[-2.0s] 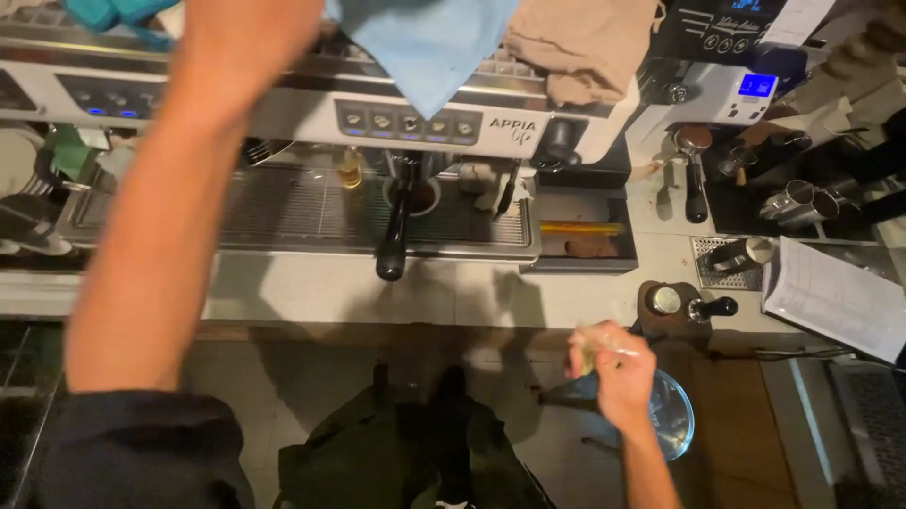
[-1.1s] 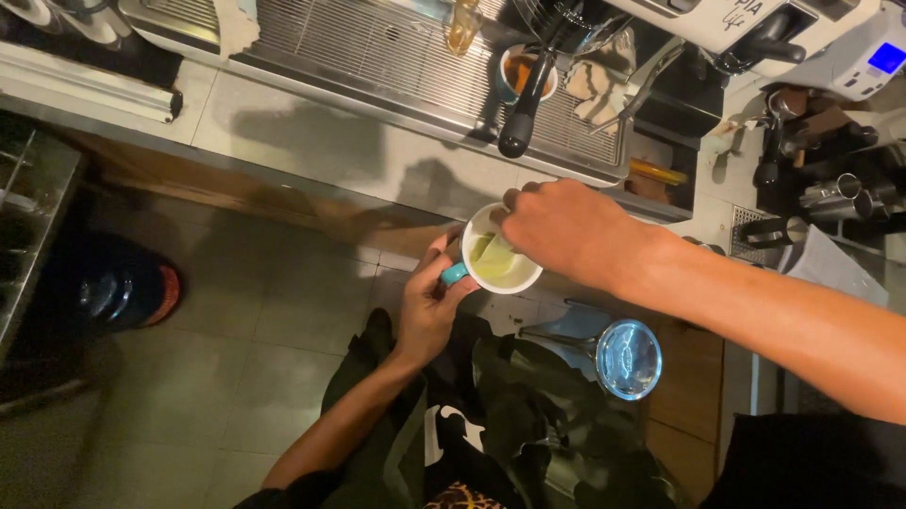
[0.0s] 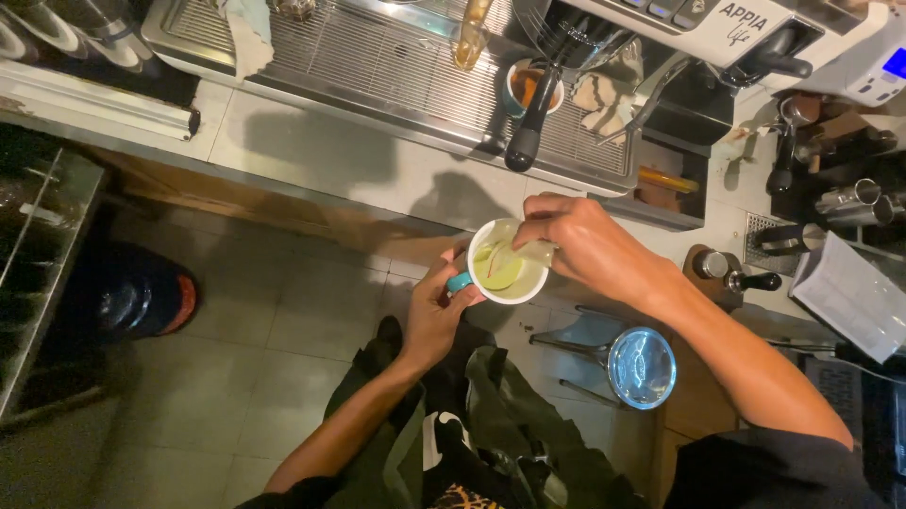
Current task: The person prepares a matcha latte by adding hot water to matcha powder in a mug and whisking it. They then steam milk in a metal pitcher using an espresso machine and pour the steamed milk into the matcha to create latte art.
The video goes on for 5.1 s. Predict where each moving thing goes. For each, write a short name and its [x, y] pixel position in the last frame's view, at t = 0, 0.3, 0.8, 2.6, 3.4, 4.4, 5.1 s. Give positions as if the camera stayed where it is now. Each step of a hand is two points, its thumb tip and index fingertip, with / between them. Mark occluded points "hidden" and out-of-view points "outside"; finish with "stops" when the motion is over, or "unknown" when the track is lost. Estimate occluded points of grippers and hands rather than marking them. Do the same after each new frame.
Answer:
teal mug with white interior: [507, 263] [505, 267] [523, 258] [398, 216] [319, 160] [372, 155] [356, 51]
small clear matcha powder container: [518, 252] [514, 256] [549, 244] hidden hidden hidden hidden
left hand: [486, 284]/[481, 283] [479, 287]/[469, 291] [503, 276]/[488, 287] [377, 233]/[383, 245] [286, 171]/[302, 165] [341, 162]/[351, 149] [323, 74]/[338, 63]
right hand: [546, 244]/[530, 255] [514, 255]/[526, 258] [540, 243]/[540, 242] [536, 372]/[528, 367] [455, 356]/[443, 364] [522, 403]/[512, 370] [420, 75]/[413, 44]

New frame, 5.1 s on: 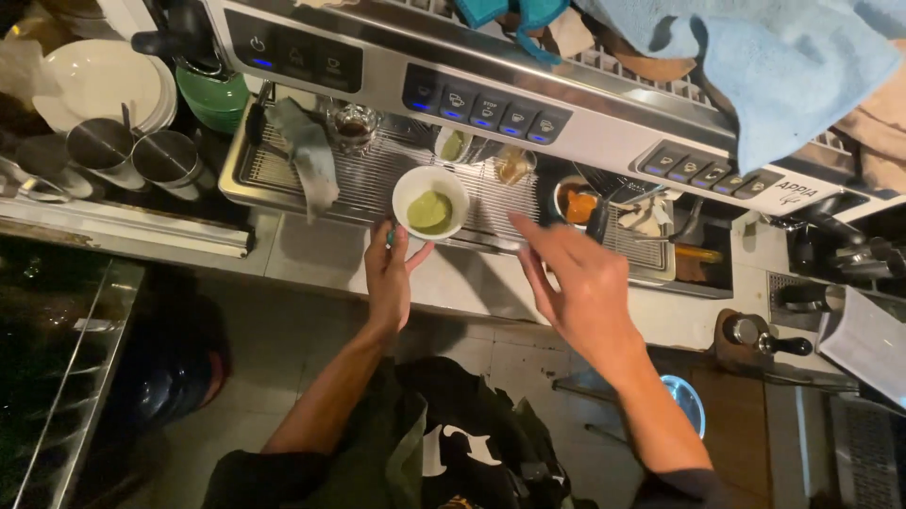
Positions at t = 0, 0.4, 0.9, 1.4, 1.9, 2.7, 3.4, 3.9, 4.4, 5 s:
teal mug with white interior: [429, 204] [437, 200] [434, 212] [425, 207] [429, 177] [435, 180] [417, 225] [246, 298] [1, 292] [51, 234]
long metal spoon: [126, 122] [126, 122] [126, 122] [126, 122] [126, 122] [126, 122] [126, 122] [126, 122] [105, 118] [155, 165]
left hand: [401, 228]/[411, 213] [408, 218]/[412, 210] [403, 219]/[406, 230] [405, 223]/[408, 247] [419, 204]/[417, 224] [424, 207]/[436, 222] [396, 256]/[408, 278] [240, 347]/[261, 368] outside/[12, 361] [16, 275]/[18, 303]
right hand: [516, 263]/[510, 239] [497, 143]/[445, 104] [490, 150]/[444, 112] [498, 172]/[467, 134] [489, 346]/[486, 323] [492, 346]/[484, 328] [534, 228]/[534, 205] [284, 255]/[261, 250] [151, 115]/[145, 123] [168, 145]/[167, 163]

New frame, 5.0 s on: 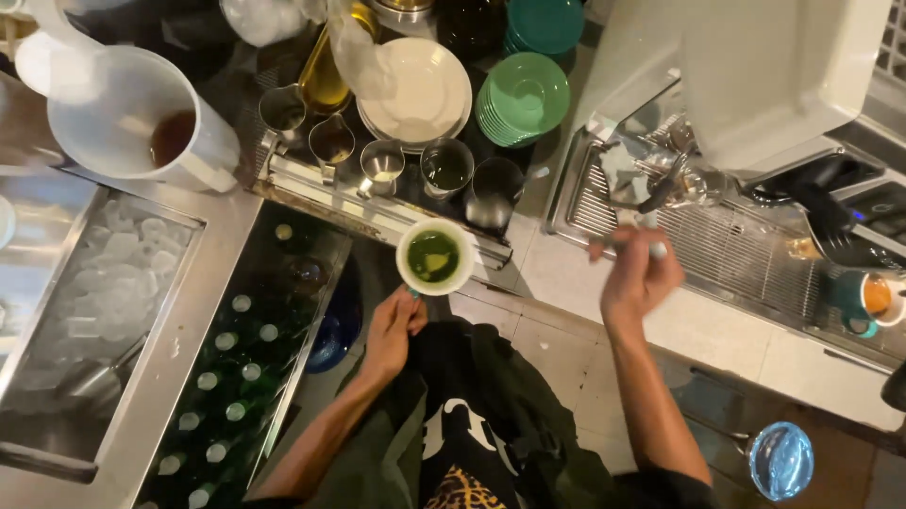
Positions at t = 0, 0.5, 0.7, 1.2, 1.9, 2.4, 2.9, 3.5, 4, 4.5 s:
teal mug with white interior: [435, 257] [492, 275] [500, 279] [537, 293] [624, 356] [668, 400] [696, 422] [709, 468] [719, 461] [714, 453]
long metal spoon: [620, 246] [551, 297] [570, 312] [611, 332] [714, 418] [757, 473] [801, 508] outside outside outside
left hand: [406, 291]/[410, 318] [457, 301]/[456, 328] [463, 301]/[459, 330] [496, 314]/[488, 341] [581, 367]/[570, 394] [627, 407]/[615, 432] [665, 426]/[637, 447] [683, 456]/[656, 465] [681, 452]/[657, 469] [672, 447]/[650, 466]
right hand: [640, 230]/[618, 240] [563, 299]/[562, 298] [588, 311]/[571, 317] [631, 341]/[607, 342] [729, 420]/[709, 433] [784, 472]/[758, 483] outside/[792, 504] outside outside outside

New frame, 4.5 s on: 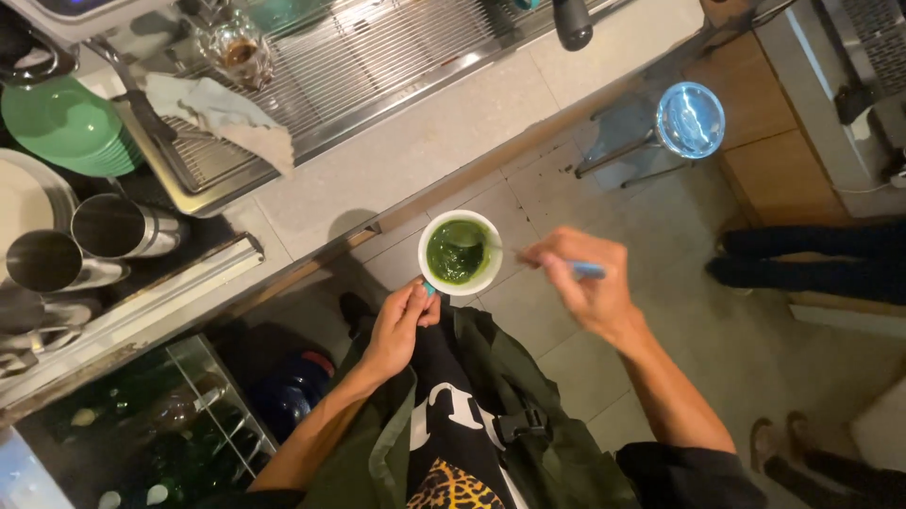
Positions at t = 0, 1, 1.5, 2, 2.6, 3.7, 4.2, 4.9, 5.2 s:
teal mug with white interior: [460, 253] [444, 263] [424, 262] [409, 262] [393, 259] [376, 263] [370, 256] [360, 255] [358, 259]
long metal spoon: [525, 254] [498, 275] [477, 283] [475, 279] [443, 272] [426, 265] [421, 243] [413, 278] [415, 272]
left hand: [421, 286]/[421, 317] [408, 294]/[409, 328] [390, 297]/[392, 329] [374, 298]/[379, 331] [359, 298]/[365, 330] [346, 303]/[351, 334] [339, 299]/[345, 332] [327, 298]/[338, 329] [326, 300]/[335, 332]
right hand: [535, 260]/[524, 273] [509, 266]/[507, 285] [487, 267]/[492, 293] [473, 256]/[478, 282] [449, 259]/[451, 279] [424, 244]/[430, 267] [426, 241]/[427, 257] [409, 264]/[415, 279] [414, 266]/[421, 280]

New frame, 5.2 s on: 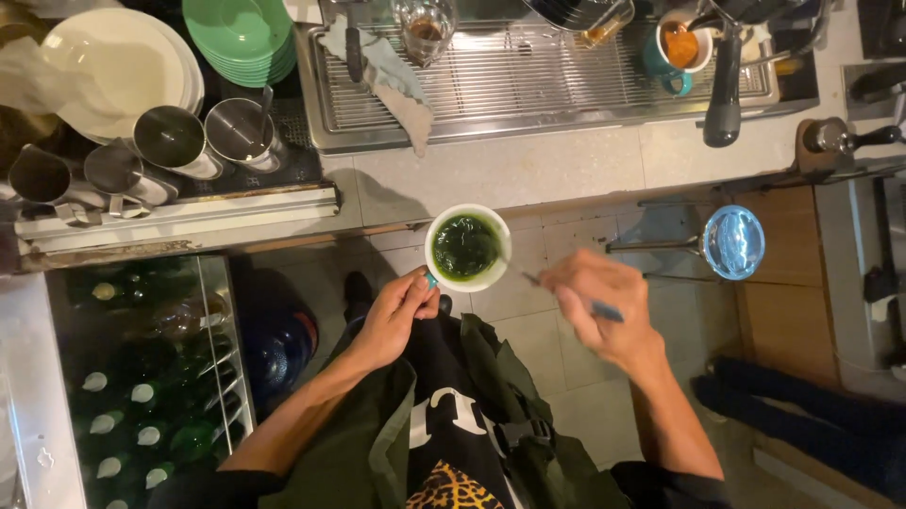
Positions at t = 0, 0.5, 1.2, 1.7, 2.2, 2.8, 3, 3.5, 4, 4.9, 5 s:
teal mug with white interior: [467, 249] [470, 250] [476, 256] [472, 254] [469, 250] [467, 256] [459, 256] [456, 253] [441, 249] [430, 254] [417, 253]
long metal spoon: [542, 283] [556, 292] [540, 306] [532, 300] [536, 275] [523, 285] [537, 288] [524, 263] [533, 300] [503, 311] [486, 312]
left hand: [424, 274]/[419, 306] [424, 278]/[421, 310] [430, 280]/[426, 311] [424, 281]/[420, 310] [424, 277]/[418, 310] [426, 281]/[421, 313] [420, 278]/[414, 310] [417, 280]/[412, 311] [405, 273]/[402, 305] [397, 279]/[394, 311] [389, 281]/[386, 312]
right hand: [550, 277]/[538, 292] [575, 318]/[556, 311] [559, 315]/[543, 314] [539, 309]/[523, 307] [544, 278]/[533, 288] [533, 285]/[524, 299] [545, 276]/[538, 293] [533, 270]/[527, 289] [545, 328]/[534, 316] [516, 331]/[503, 322] [494, 330]/[478, 321]

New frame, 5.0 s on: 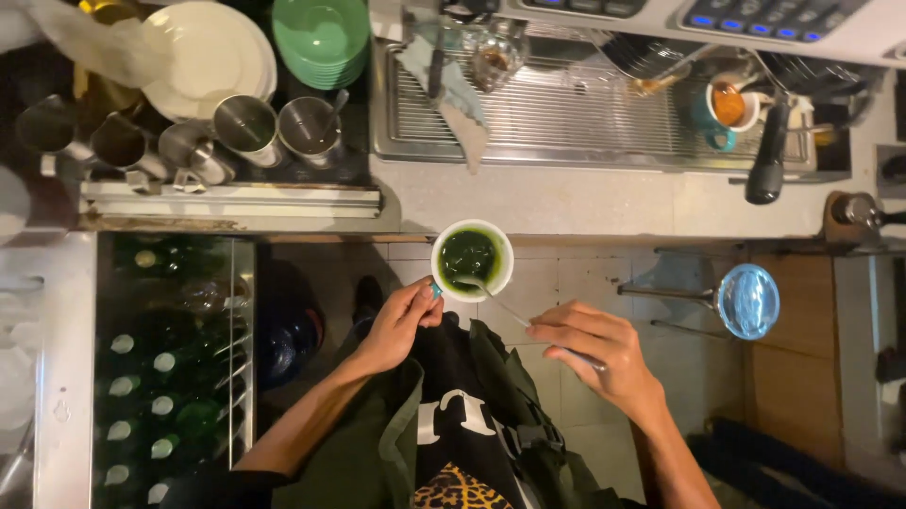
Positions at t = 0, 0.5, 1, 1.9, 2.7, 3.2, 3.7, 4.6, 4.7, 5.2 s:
teal mug with white interior: [471, 260] [363, 238] [183, 227] outside outside outside outside hidden hidden hidden
long metal spoon: [529, 325] [467, 279] [340, 160] hidden hidden hidden hidden hidden hidden hidden
left hand: [429, 285]/[422, 315] [351, 273]/[351, 302] [213, 274]/[229, 302] [218, 508]/[246, 487] outside outside outside [641, 271]/[632, 274] [685, 254]/[670, 262] [680, 278]/[673, 291]
right hand: [536, 343]/[520, 333] [496, 310]/[485, 298] [390, 154]/[382, 177] [226, 118]/[200, 106] [185, 452]/[169, 455] [241, 455]/[232, 458] [441, 418]/[450, 420] [869, 288]/[869, 282] outside outside

